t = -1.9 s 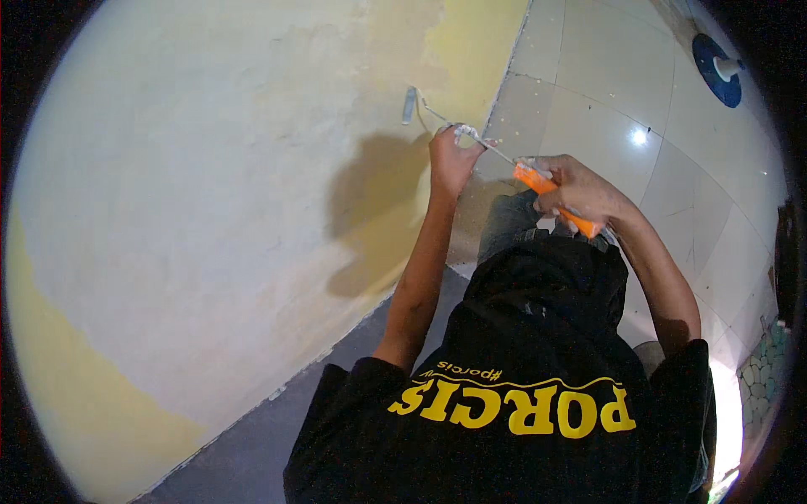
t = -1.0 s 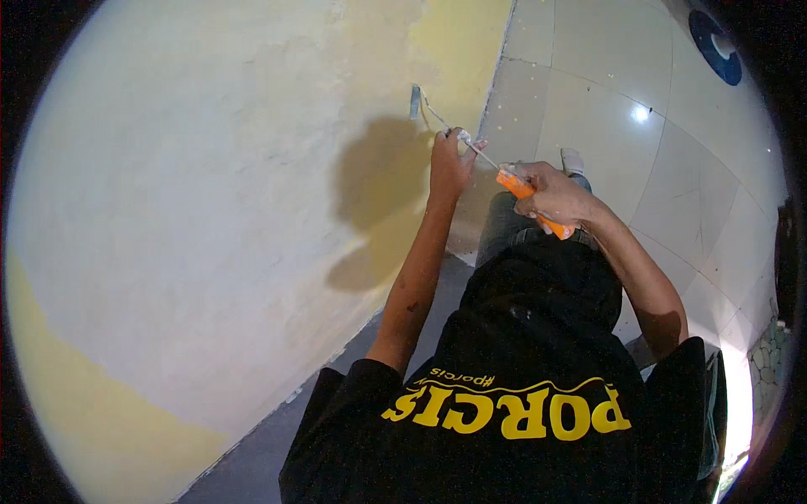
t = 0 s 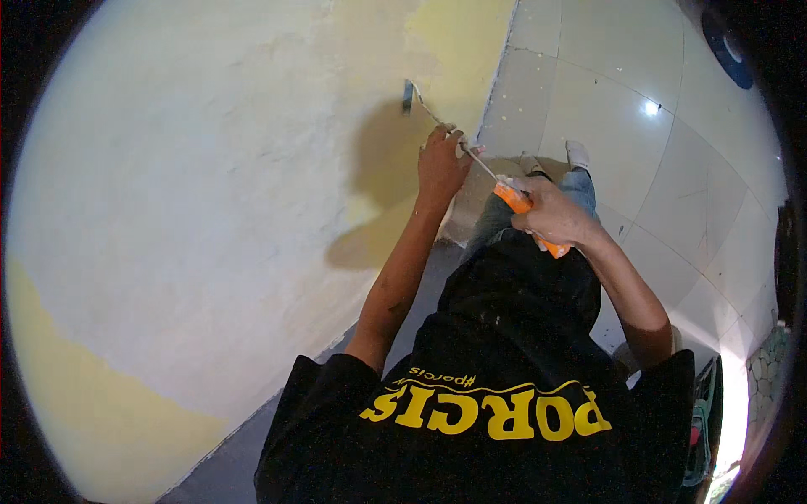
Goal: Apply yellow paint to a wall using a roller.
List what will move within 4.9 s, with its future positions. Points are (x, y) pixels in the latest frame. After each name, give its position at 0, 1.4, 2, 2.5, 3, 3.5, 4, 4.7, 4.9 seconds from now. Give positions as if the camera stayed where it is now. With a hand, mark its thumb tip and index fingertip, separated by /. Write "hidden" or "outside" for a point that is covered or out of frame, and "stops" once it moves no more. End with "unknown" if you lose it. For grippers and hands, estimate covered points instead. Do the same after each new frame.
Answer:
small paint roller with orange handle: (479, 163) (476, 167) (460, 168) (458, 180) (457, 180) (446, 177) (451, 172) (456, 149) (457, 140)
left hand: (479, 150)/(459, 135) (483, 161)/(472, 148) (473, 165)/(457, 159) (469, 183)/(452, 166) (473, 185)/(453, 168) (462, 174)/(444, 167) (457, 174)/(440, 167) (464, 150)/(448, 147) (466, 143)/(449, 140)
right hand: (517, 220)/(507, 201) (483, 206)/(489, 205) (470, 223)/(476, 216) (471, 236)/(478, 227) (465, 252)/(469, 227) (462, 251)/(459, 221) (477, 242)/(473, 213) (477, 211)/(474, 189) (479, 202)/(475, 180)

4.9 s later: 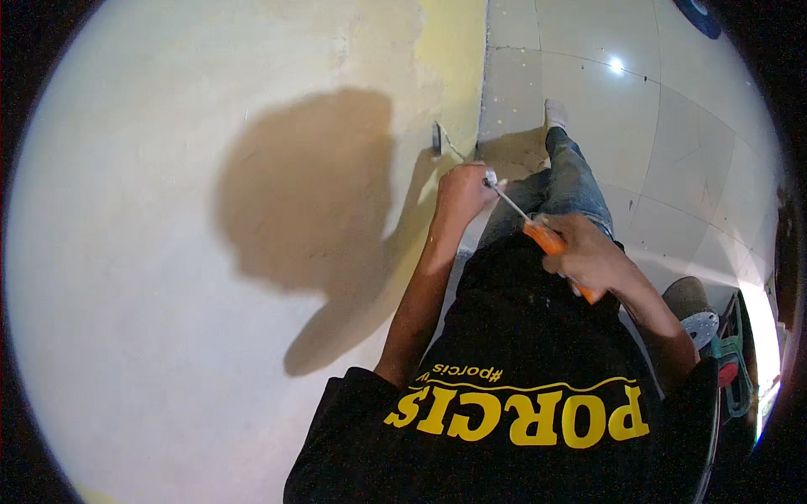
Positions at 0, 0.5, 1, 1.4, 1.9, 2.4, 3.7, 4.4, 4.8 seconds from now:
small paint roller with orange handle: (503, 195) (510, 184) (511, 187) (514, 191) (517, 182) (518, 179) (523, 172) (526, 177) (514, 197)
left hand: (503, 189)/(485, 187) (510, 177)/(488, 172) (507, 179)/(489, 178) (509, 180)/(489, 179) (513, 171)/(493, 171) (515, 170)/(495, 169) (518, 166)/(498, 159) (513, 167)/(494, 158) (508, 180)/(489, 169)
right hand: (549, 269)/(536, 242) (559, 253)/(551, 232) (564, 257)/(552, 227) (569, 260)/(561, 237) (571, 247)/(560, 223) (568, 244)/(554, 219) (570, 239)/(564, 220) (585, 256)/(581, 236) (565, 272)/(565, 253)

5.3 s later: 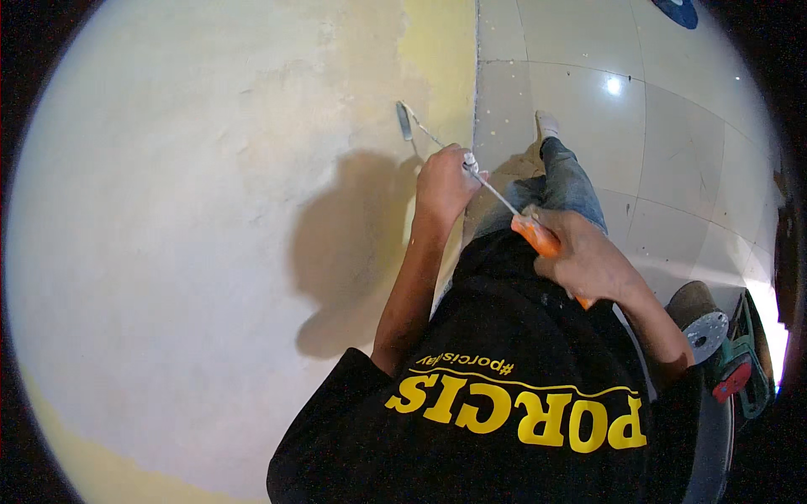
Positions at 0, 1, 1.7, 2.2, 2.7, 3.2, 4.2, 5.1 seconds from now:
small paint roller with orange handle: (485, 184) (481, 191) (495, 190) (497, 203) (493, 201) (484, 201) (486, 205) (489, 214)
left hand: (480, 179)/(464, 171) (484, 188)/(467, 180) (517, 209)/(494, 165) (529, 220)/(493, 190) (522, 218)/(492, 188) (511, 226)/(488, 201) (512, 228)/(491, 207) (511, 233)/(492, 215)
right hand: (547, 265)/(538, 241) (541, 283)/(534, 248) (540, 290)/(527, 259) (536, 297)/(523, 263) (535, 292)/(526, 268) (536, 307)/(525, 274) (539, 309)/(526, 279) (543, 303)/(531, 279)

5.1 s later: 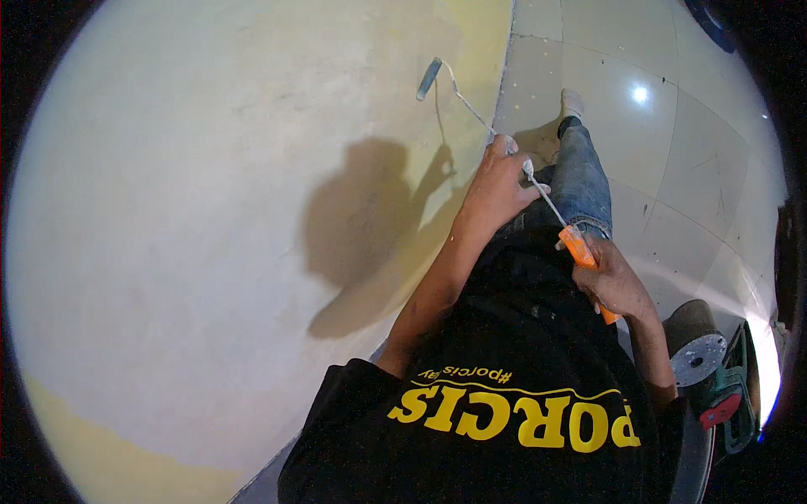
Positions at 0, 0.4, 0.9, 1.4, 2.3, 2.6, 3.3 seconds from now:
small paint roller with orange handle: (523, 166) (535, 153) (536, 144) (604, 179) (549, 145) (564, 124) (580, 187)
left hand: (545, 193)/(525, 170) (542, 161)/(522, 136) (538, 151)/(524, 124) (592, 180)/(578, 150) (559, 175)/(537, 147) (567, 148)/(546, 121) (492, 203)/(482, 196)
right hand: (577, 279)/(564, 249) (604, 250)/(597, 218) (608, 248)/(603, 198) (670, 311)/(665, 256) (662, 280)/(636, 216) (662, 250)/(641, 194) (624, 327)/(638, 273)

